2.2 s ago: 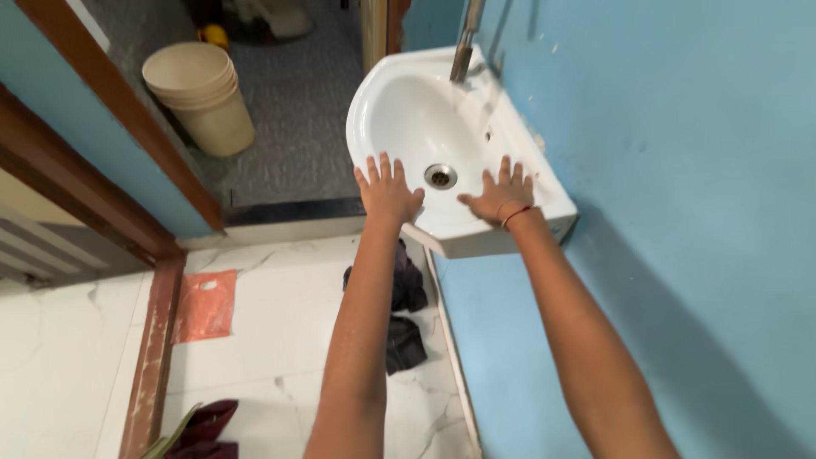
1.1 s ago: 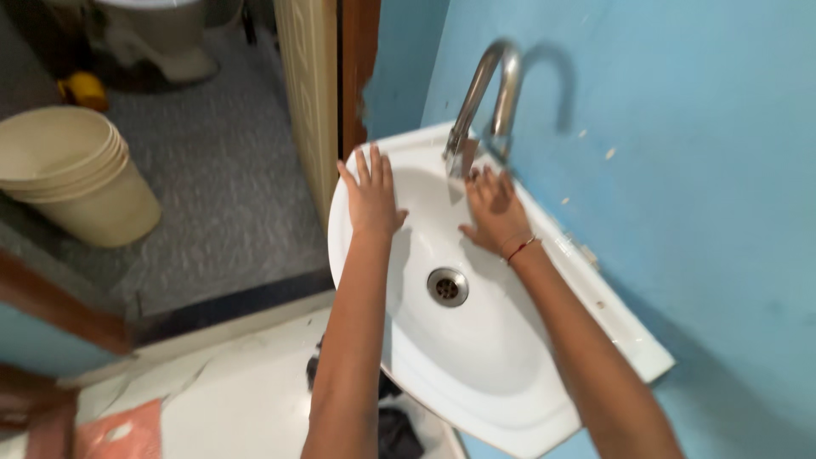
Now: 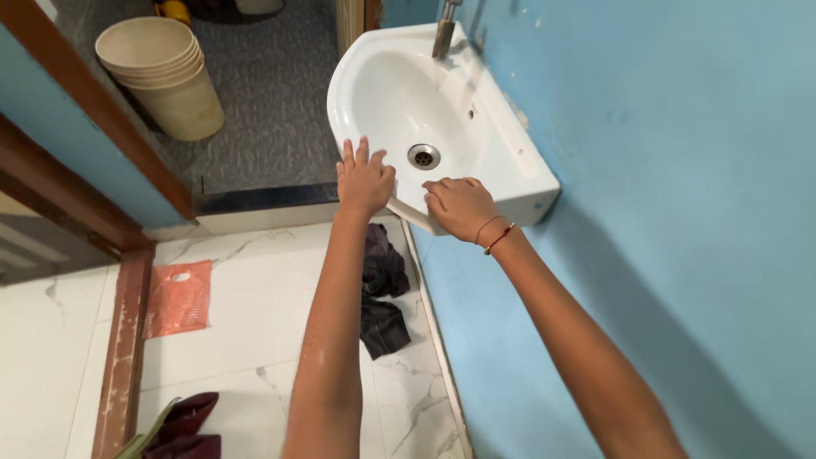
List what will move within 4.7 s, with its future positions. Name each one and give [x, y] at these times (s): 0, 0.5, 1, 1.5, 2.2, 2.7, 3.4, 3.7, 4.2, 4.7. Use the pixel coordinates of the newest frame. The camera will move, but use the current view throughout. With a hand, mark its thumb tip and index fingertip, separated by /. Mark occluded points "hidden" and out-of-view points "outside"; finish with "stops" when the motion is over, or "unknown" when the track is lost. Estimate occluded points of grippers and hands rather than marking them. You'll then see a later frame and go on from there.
chrome tap handle: [441, 47] [441, 47] [441, 47] [441, 47] [441, 47] [441, 47] [441, 47] [441, 47] [441, 47] [453, 73]
left hand: [387, 169]/[380, 150] [350, 115]/[340, 97] [378, 114]/[364, 82] [382, 158]/[353, 128] [367, 88]/[358, 71] [360, 174]/[384, 175] [384, 160]/[358, 130] [375, 147]/[375, 103] [402, 132]/[432, 95] [451, 103]/[454, 86]
right hand: [428, 198]/[426, 193] [356, 145]/[380, 129] [388, 180]/[395, 181] [422, 210]/[424, 211] [369, 128]/[387, 102] [409, 183]/[422, 170] [470, 189]/[483, 152] [450, 211]/[470, 156] [431, 203]/[439, 161] [442, 179]/[430, 168]

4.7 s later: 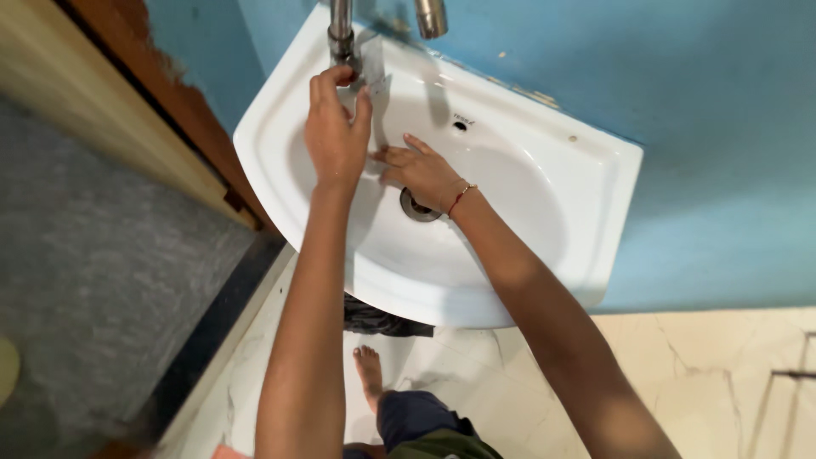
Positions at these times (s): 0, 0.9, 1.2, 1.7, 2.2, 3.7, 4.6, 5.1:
chrome tap handle: [370, 66] [351, 103] [351, 103] [351, 103] [351, 103] [346, 93] [372, 77] [372, 77]
left hand: [364, 96]/[348, 71] [439, 156]/[464, 158] [417, 140]/[438, 136] [419, 147]/[440, 149] [423, 134]/[450, 132] [366, 111]/[326, 97] [360, 92]/[346, 30] [361, 175]/[344, 128]
right hand: [406, 175]/[381, 175] [496, 168]/[481, 151] [469, 158]/[455, 141] [466, 174]/[455, 153] [464, 156]/[458, 139] [505, 90]/[479, 97] [521, 185]/[529, 136] [529, 216]/[579, 176]

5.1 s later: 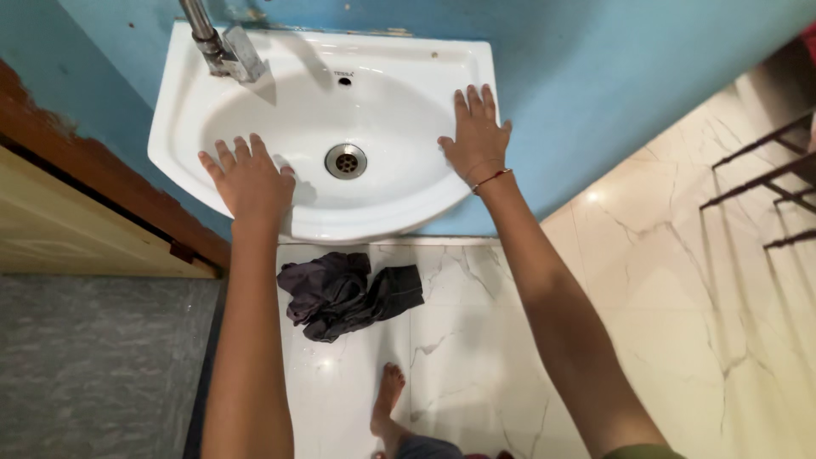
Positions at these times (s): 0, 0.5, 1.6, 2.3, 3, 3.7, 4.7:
left hand: [285, 169]/[251, 134] [262, 192]/[193, 144] [281, 199]/[177, 191] [234, 172]/[120, 121] [305, 172]/[264, 167] [272, 151]/[256, 171] [274, 168]/[255, 202]
right hand: [440, 142]/[462, 90] [468, 120]/[485, 107] [418, 133]/[409, 75] [337, 133]/[298, 79] [395, 198]/[376, 159] [299, 254]/[309, 219] [384, 247]/[378, 204]

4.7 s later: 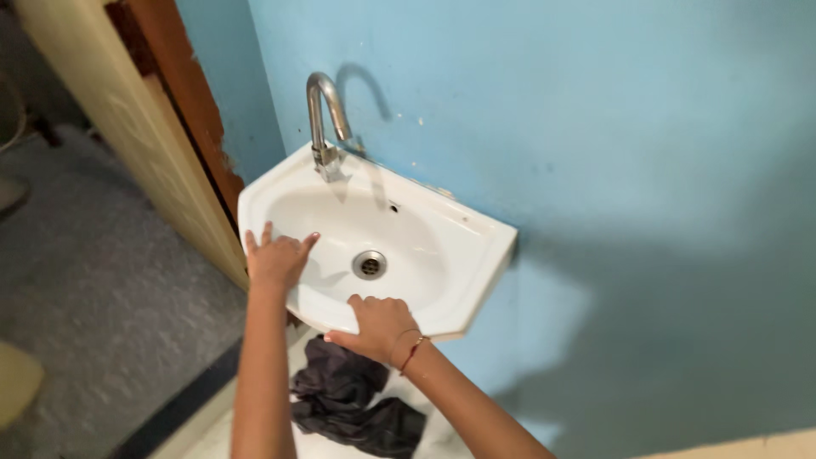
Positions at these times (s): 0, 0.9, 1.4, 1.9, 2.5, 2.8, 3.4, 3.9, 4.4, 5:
left hand: [314, 230]/[293, 244] [298, 254]/[248, 237] [297, 220]/[231, 197] [303, 229]/[273, 199] [330, 257]/[311, 250] [328, 268]/[312, 263] [308, 243]/[296, 236] [317, 240]/[273, 195] [311, 261]/[262, 237] [315, 258]/[267, 251]
right hand: [331, 333]/[359, 299] [453, 319]/[442, 298] [425, 342]/[417, 326] [318, 312]/[321, 262] [418, 275]/[412, 271] [420, 243]/[417, 207] [408, 223]/[382, 173] [380, 230]/[356, 181] [383, 217]/[364, 178] [382, 221]/[365, 197]

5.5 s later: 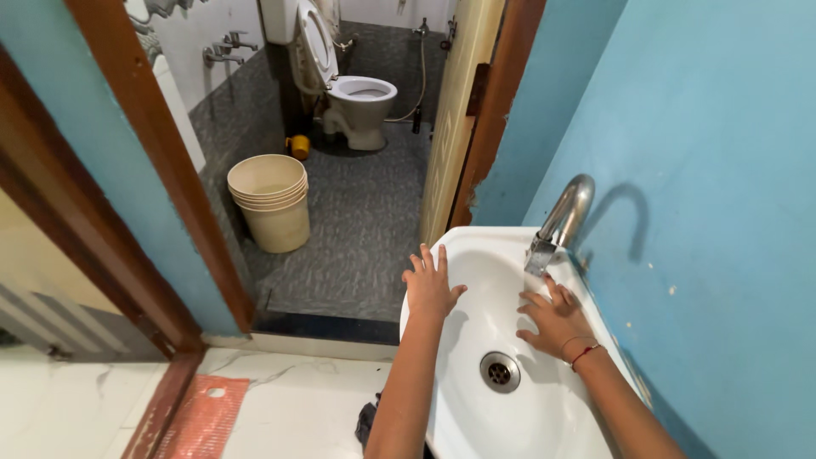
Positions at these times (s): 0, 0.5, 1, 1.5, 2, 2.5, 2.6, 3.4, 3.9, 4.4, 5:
left hand: [466, 289]/[440, 245] [472, 286]/[459, 238] [457, 344]/[441, 297] [451, 350]/[429, 301] [454, 320]/[428, 271] [458, 299]/[437, 250] [460, 296]/[438, 248] [430, 332]/[406, 295] [432, 346]/[401, 304] [437, 317]/[403, 258] [455, 288]/[419, 226]
right hand: [521, 338]/[523, 315] [516, 315]/[518, 296] [527, 350]/[541, 311] [530, 372]/[541, 328] [538, 342]/[543, 298] [527, 340]/[538, 292] [527, 337]/[537, 290] [524, 402]/[528, 377] [518, 383]/[536, 347] [518, 360]/[536, 303] [541, 345]/[523, 303]

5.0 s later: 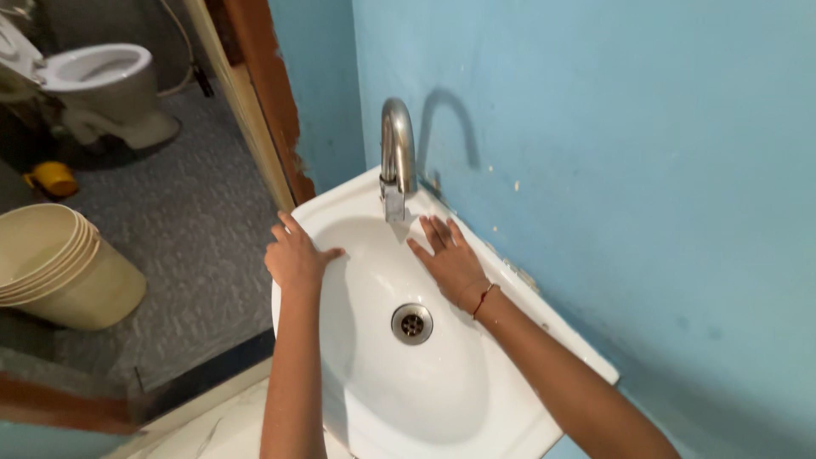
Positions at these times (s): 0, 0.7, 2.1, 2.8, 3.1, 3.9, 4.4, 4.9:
left hand: [345, 257]/[276, 214] [324, 305]/[294, 260] [370, 321]/[355, 294] [390, 326]/[349, 302] [332, 320]/[266, 288] [347, 253]/[295, 223] [352, 317]/[323, 283] [361, 307]/[324, 263]
right hand: [444, 268]/[413, 240] [448, 290]/[440, 233] [430, 293]/[444, 272] [445, 333]/[451, 286] [444, 297]/[441, 233] [420, 274]/[418, 219] [439, 296]/[460, 239] [445, 287]/[441, 231]

